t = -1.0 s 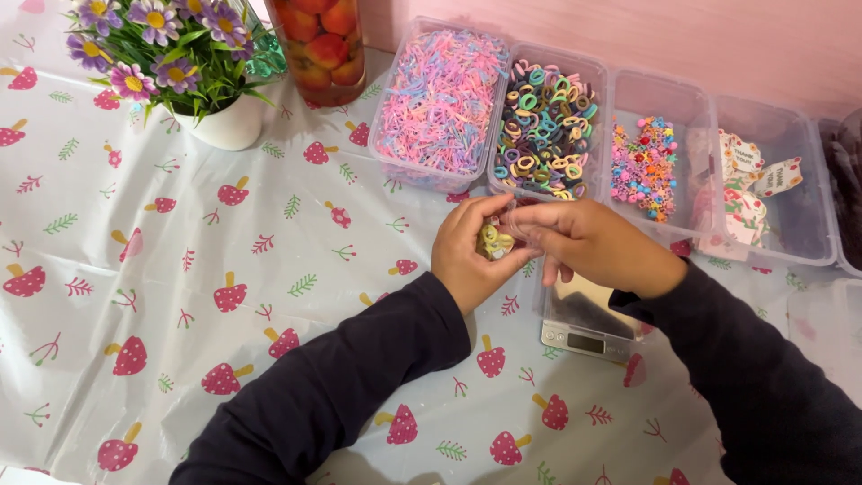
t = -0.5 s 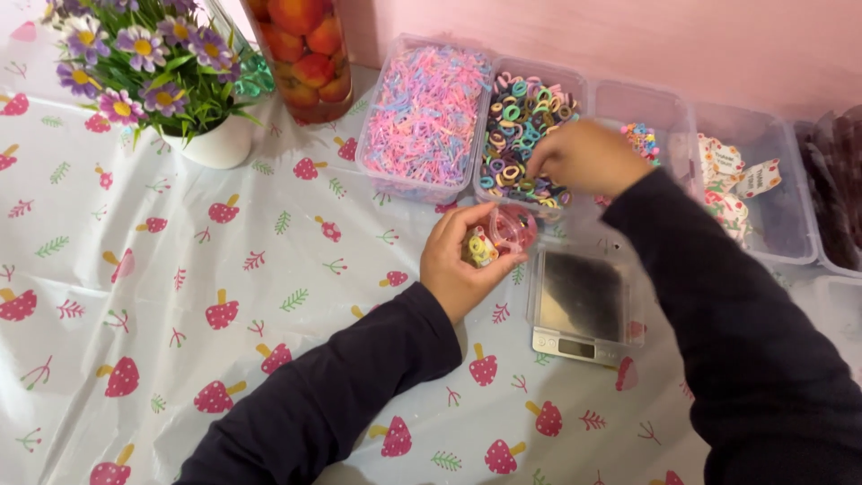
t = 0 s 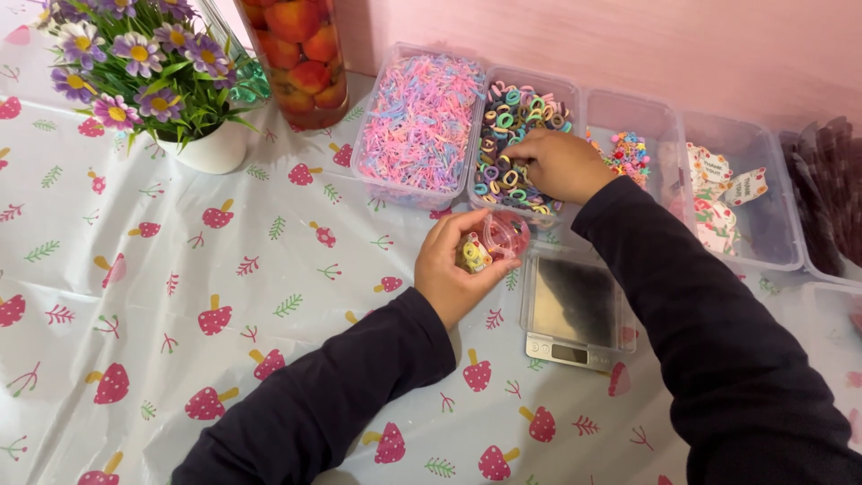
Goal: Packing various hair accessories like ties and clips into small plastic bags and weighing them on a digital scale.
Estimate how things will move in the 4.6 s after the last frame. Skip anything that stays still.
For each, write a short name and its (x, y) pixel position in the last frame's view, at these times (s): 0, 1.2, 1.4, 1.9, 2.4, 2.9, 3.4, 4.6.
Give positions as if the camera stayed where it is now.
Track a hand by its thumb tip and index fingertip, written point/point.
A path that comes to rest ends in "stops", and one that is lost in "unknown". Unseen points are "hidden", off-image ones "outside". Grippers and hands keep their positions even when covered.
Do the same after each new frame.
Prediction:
small yellow hair tie: hidden (528, 194) (536, 196) (499, 232) (494, 241) hidden hidden hidden
right hand: (531, 162)/(507, 161) (529, 200)/(534, 189) (538, 194)/(540, 196) (508, 235)/(497, 220) (550, 150)/(543, 145) (524, 159)/(523, 158) (509, 232)/(503, 226) (541, 167)/(539, 166)

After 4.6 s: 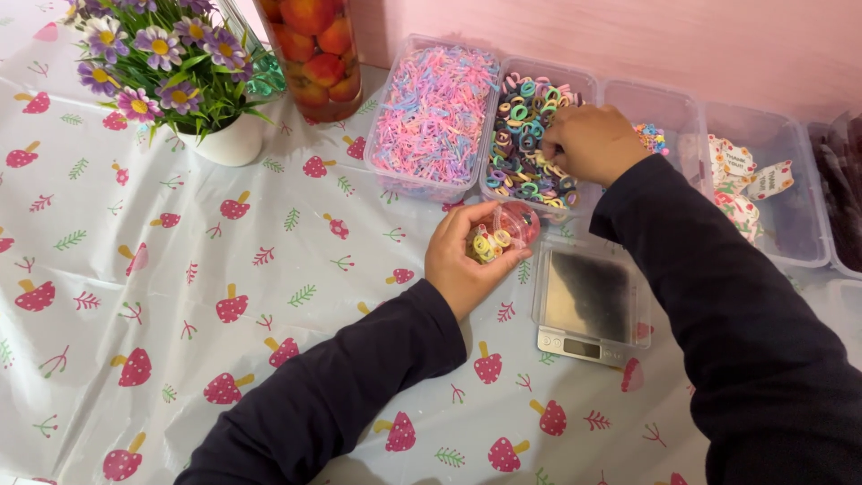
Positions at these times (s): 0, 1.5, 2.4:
left hand: (529, 254)/(495, 206) (532, 260)/(483, 203) (507, 238)/(508, 232)
right hand: (557, 160)/(556, 159) (517, 262)/(524, 217) (520, 240)/(516, 230)

